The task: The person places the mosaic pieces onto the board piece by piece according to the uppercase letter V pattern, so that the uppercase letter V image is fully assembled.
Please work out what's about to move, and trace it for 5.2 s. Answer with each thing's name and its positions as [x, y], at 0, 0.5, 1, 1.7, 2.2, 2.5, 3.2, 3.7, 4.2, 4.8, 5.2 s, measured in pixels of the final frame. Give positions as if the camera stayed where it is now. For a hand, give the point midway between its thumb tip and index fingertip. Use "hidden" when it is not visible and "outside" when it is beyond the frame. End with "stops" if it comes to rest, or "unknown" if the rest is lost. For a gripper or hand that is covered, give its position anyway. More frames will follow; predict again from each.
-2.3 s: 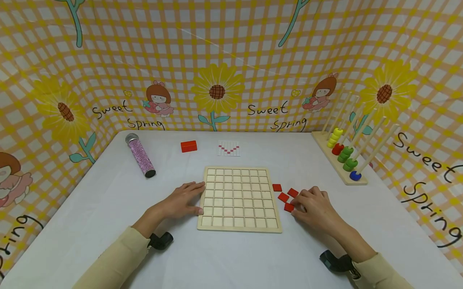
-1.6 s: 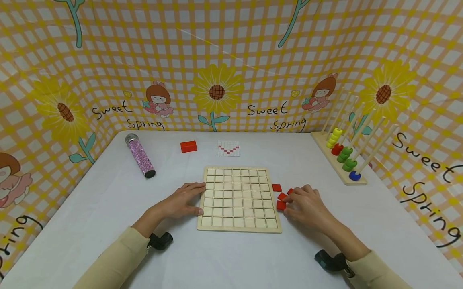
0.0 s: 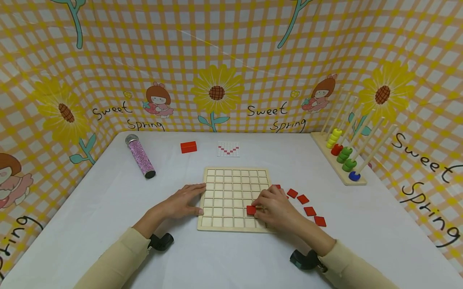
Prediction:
red square mosaic tile: [251, 210] [245, 212] [240, 212] stops
right hand: [266, 209] [259, 210] [255, 210] [253, 211] [254, 210] [259, 208] [274, 202] [281, 199] [288, 196] [294, 197] [296, 197]

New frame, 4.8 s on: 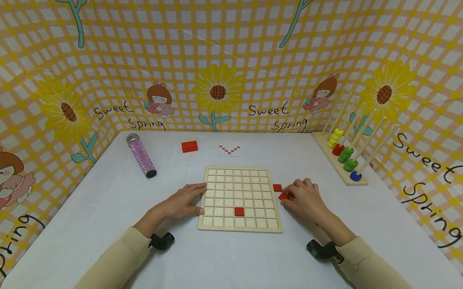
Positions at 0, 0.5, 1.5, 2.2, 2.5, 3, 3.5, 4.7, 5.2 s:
red square mosaic tile: [284, 196] [284, 196] [283, 196] [280, 194] [277, 194] [271, 195] [264, 197] [249, 199] [242, 199]
right hand: [295, 197] [297, 196] [297, 197] [295, 194] [292, 195] [287, 196] [278, 197] [262, 200] [257, 200]

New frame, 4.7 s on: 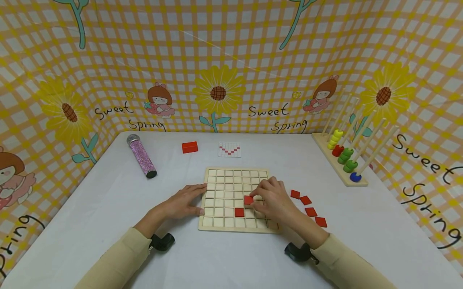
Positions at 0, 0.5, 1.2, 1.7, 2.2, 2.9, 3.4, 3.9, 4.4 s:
red square mosaic tile: [249, 200] [243, 200] [236, 202] [232, 202] stops
right hand: [262, 201] [257, 201] [250, 201] [247, 202] [244, 202] [244, 202] [244, 202] [246, 201] [255, 201]

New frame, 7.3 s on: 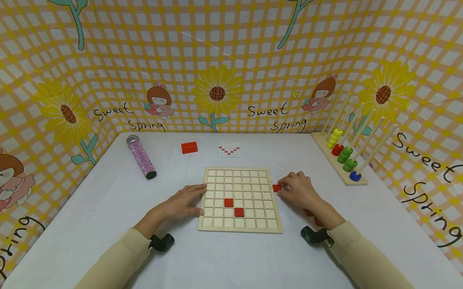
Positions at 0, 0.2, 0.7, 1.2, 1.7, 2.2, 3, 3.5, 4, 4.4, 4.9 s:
red square mosaic tile: [277, 188] [277, 188] [277, 188] [278, 188] [274, 188] [265, 190] [245, 199] [234, 200] [228, 197] [223, 196] [221, 195]
right hand: [290, 187] [291, 187] [292, 188] [292, 188] [289, 188] [280, 191] [260, 199] [249, 200] [243, 197] [239, 196] [235, 195]

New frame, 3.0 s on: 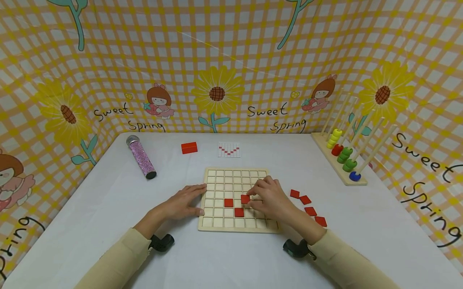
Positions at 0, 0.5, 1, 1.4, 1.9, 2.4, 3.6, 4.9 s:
red square mosaic tile: [245, 199] [234, 200] [228, 197] [223, 196] [221, 195] stops
right hand: [260, 199] [249, 200] [243, 197] [239, 196] [235, 195] [234, 194] [234, 193] [247, 194]

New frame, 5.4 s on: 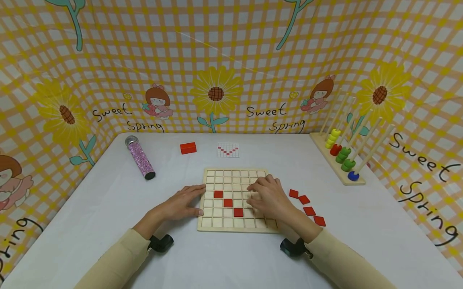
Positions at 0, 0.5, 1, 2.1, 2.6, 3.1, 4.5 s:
red square mosaic tile: [294, 193] hidden hidden [294, 193] [294, 193] [293, 193] [278, 193]
right hand: [260, 195] [275, 194] [290, 192] [304, 193] [307, 194] [308, 194] [293, 194]

